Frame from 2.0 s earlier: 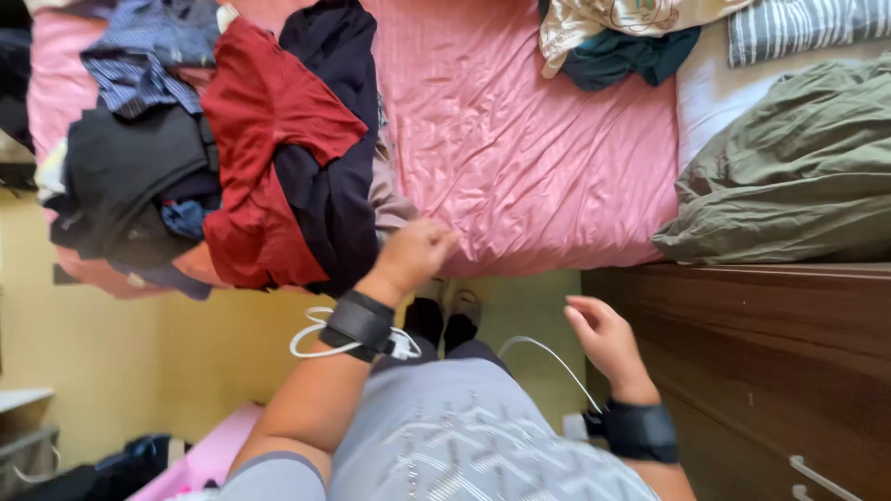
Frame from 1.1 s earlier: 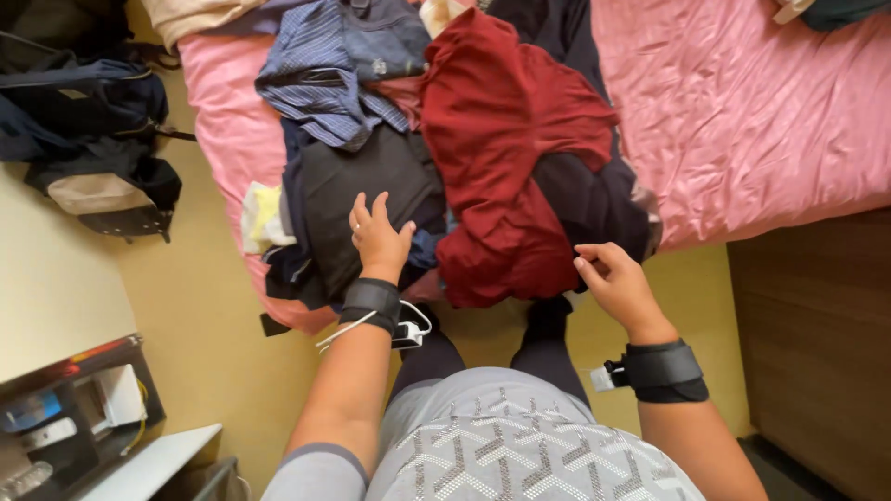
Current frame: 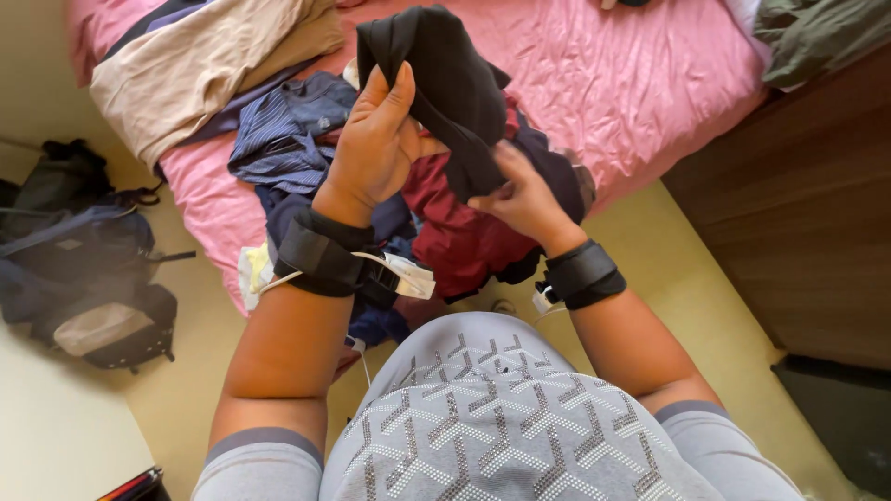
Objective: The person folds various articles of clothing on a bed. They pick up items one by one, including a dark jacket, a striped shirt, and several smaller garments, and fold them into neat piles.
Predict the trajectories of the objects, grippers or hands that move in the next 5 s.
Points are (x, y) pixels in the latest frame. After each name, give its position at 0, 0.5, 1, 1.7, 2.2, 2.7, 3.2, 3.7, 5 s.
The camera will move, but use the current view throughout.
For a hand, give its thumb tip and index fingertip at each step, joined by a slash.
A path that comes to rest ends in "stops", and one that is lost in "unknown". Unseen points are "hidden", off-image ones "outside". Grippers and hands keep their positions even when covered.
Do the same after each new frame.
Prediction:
black trousers: (443, 90) (479, 178) (473, 157) (505, 98) (496, 123) (452, 111) (402, 90) (221, 45) (160, 48)
navy blue trousers: (299, 216) (299, 216) (299, 216) (299, 216) (299, 216) (299, 216) (299, 216) (299, 216) (237, 115)
left hand: (401, 74)/(423, 47) (487, 239)/(478, 179) (414, 141)/(403, 139) (396, 13)/outside (424, 4)/outside (472, 106)/outside (408, 182)/(403, 172) (104, 157)/(94, 148) (348, 187)/(345, 176)
right hand: (474, 201)/(490, 148) (522, 150)/(514, 129) (579, 91)/(576, 83) (653, 23)/outside (626, 86)/(645, 103) (471, 8)/outside outside outside (343, 176)/(330, 144)

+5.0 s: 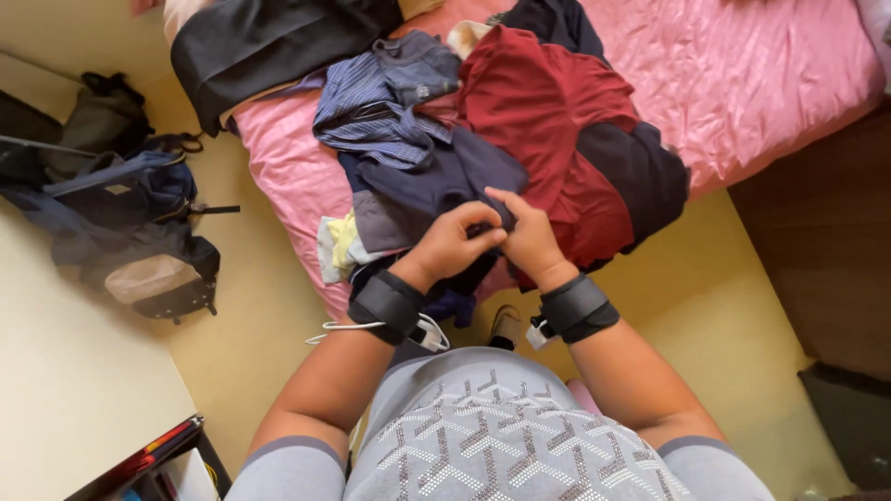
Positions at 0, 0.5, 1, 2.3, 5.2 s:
navy blue trousers: (439, 181) (600, 272) (652, 233) (505, 153) (604, 42)
left hand: (500, 238)/(498, 225) (502, 224)/(503, 206) (509, 148)/(485, 118) (530, 291)/(516, 263) (352, 85)/(345, 64)
right hand: (495, 225)/(487, 190) (640, 196)/(628, 169) (722, 131)/(742, 98) (625, 208)/(623, 196) unknown

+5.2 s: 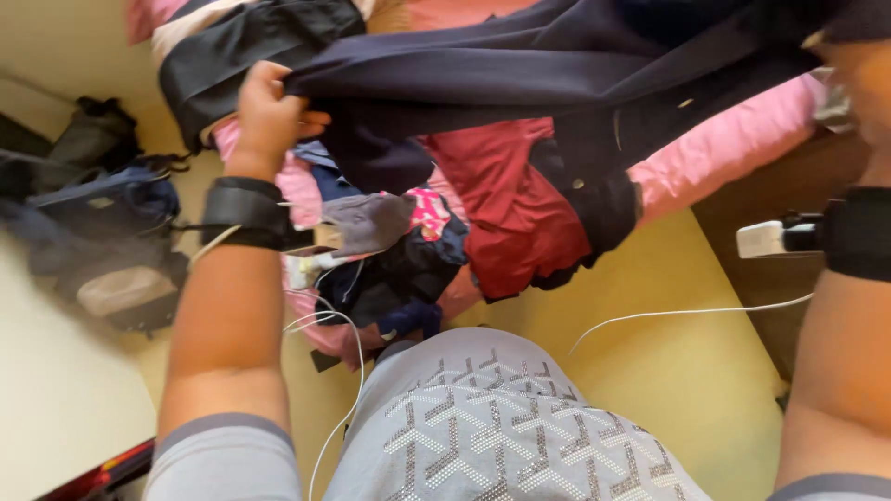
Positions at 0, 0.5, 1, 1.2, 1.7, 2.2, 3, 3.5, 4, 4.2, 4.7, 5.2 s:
navy blue trousers: (543, 70) (355, 138) (268, 0) (245, 16) stops
small purple-gray garment: (369, 223) (369, 223) (369, 223) (369, 223) (340, 210) (354, 218) (367, 199) (385, 224) (381, 210) (352, 188) (298, 154) (240, 121)
left hand: (306, 97)/(299, 79) (152, 195)/(135, 189) (106, 100)/(82, 73) (198, 140)/(190, 127) (301, 240)/(300, 235) (353, 246)/(347, 228) (377, 238)/(381, 215) (368, 234)/(360, 234) (325, 240)/(322, 230) (295, 238)/(293, 231) (301, 184)/(293, 153) (244, 158)/(233, 147)

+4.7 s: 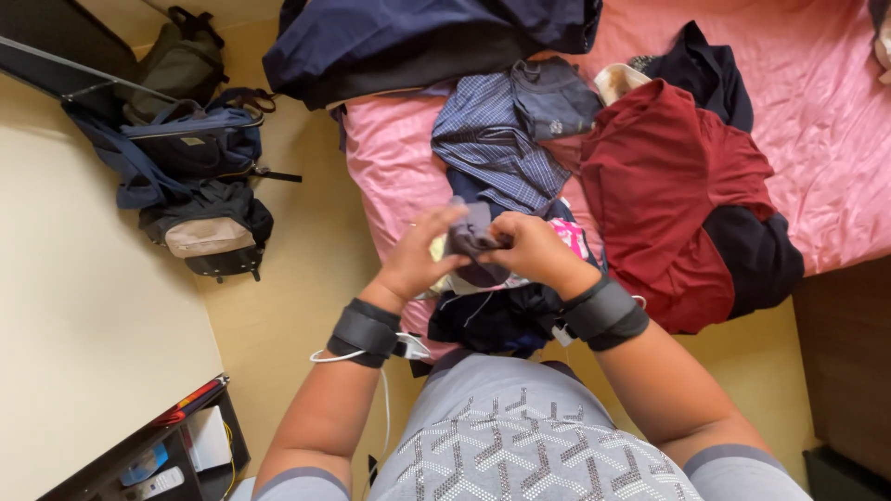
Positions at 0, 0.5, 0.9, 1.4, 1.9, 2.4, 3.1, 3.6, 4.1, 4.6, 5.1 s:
small purple-gray garment: (476, 239) (418, 187) (343, 68) (392, 64) stops
blue checked shirt: (491, 146) (491, 146) (491, 146) (492, 131) (495, 127) (543, 159) (800, 362) (834, 403) (740, 439) (735, 462) (719, 438)
small yellow and light gray garment: (445, 271) (445, 271) (445, 271) (477, 246) (488, 238) (450, 228) stops
left hand: (462, 258)/(459, 219) (406, 219)/(397, 206) (354, 98)/(343, 88) (468, 175)/(465, 152) (483, 181)/(491, 162) (555, 210)/(557, 208) (787, 325)/(802, 303) (841, 336)/(854, 333) (762, 448)/(758, 431) (711, 431)/(725, 416) (745, 401)/(743, 385)
right hand: (484, 257)/(494, 242) (426, 187)/(430, 177) (475, 175)/(473, 156) (548, 230)/(550, 219) (553, 250)/(554, 243) (571, 252)/(604, 215) (860, 394)/(876, 382) (889, 444)/(887, 424) (763, 441)/(774, 409) (810, 474)/(806, 459) (788, 433)/(813, 431)

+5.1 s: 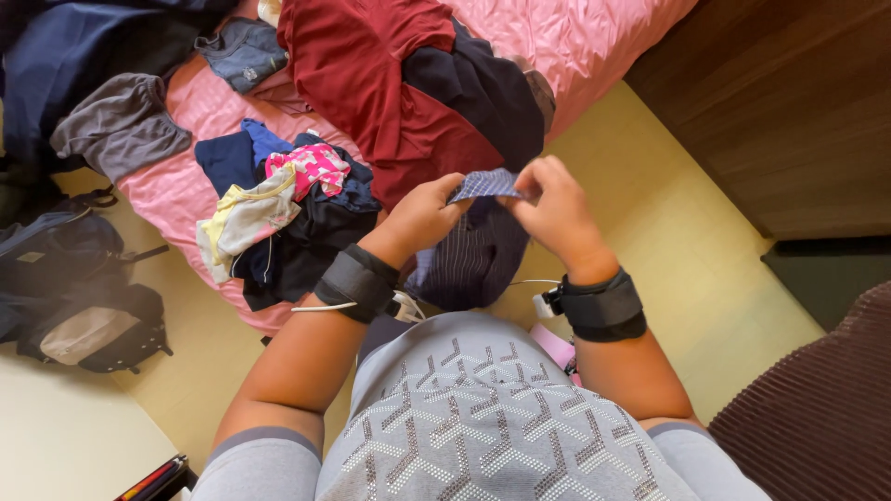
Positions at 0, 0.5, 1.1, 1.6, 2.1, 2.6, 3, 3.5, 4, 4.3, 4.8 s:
blue checked shirt: (473, 239) (457, 250) (456, 241) (466, 227) (454, 215) (442, 208) (443, 201) (426, 200) (429, 208) (422, 215) (403, 232)
left hand: (473, 198)/(474, 190) (465, 238)/(470, 224) (468, 230)/(465, 231) (473, 207)/(484, 212) (452, 224)/(452, 210) (437, 208)/(453, 197) (446, 214)/(447, 208) (426, 199)/(417, 183) (443, 220)/(441, 193) (400, 199)/(406, 190) (384, 220)/(390, 208)
right hand: (502, 200)/(519, 186) (472, 249)/(480, 178) (507, 190)/(519, 154) (469, 239)/(460, 233) (461, 246)/(447, 207) (466, 213)/(456, 209) (465, 224)/(464, 212) (463, 213)/(468, 209) (444, 198)/(439, 186) (438, 200)/(448, 198) (398, 208)/(407, 191)

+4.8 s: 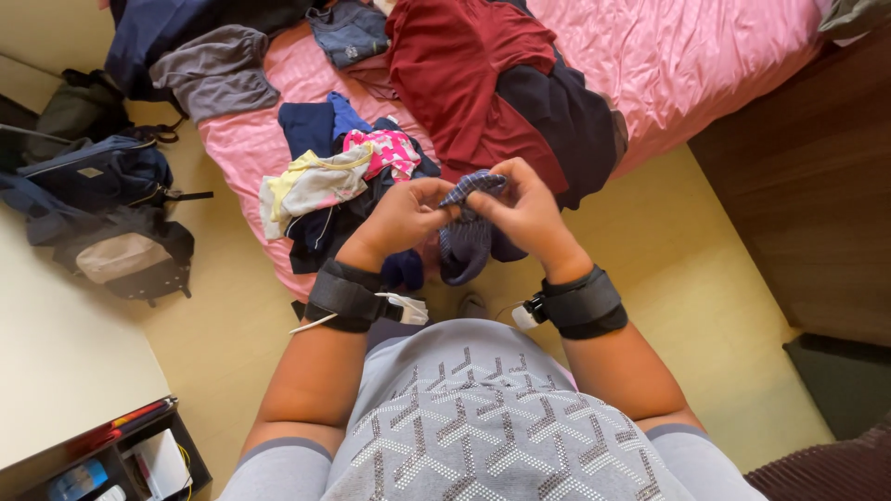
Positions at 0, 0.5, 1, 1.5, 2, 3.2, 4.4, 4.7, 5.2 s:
blue checked shirt: (471, 223) (435, 210) (406, 210) (403, 209) (421, 205) (441, 212) (454, 207) (462, 203) (466, 211)
left hand: (454, 208)/(460, 198) (396, 183)/(412, 180) (388, 187)/(380, 168) (377, 165)/(384, 161) (413, 160)/(417, 148) (402, 151)/(409, 160) (427, 161)/(426, 149) (440, 149)/(426, 141) (441, 169)/(449, 163)
right hand: (475, 197)/(487, 184) (451, 209)/(451, 172) (419, 175)/(413, 166) (405, 175)/(399, 170) (435, 200)/(438, 185) (446, 208)/(454, 200) (480, 149)/(470, 154) (485, 141)/(475, 145) (474, 152)/(466, 147)

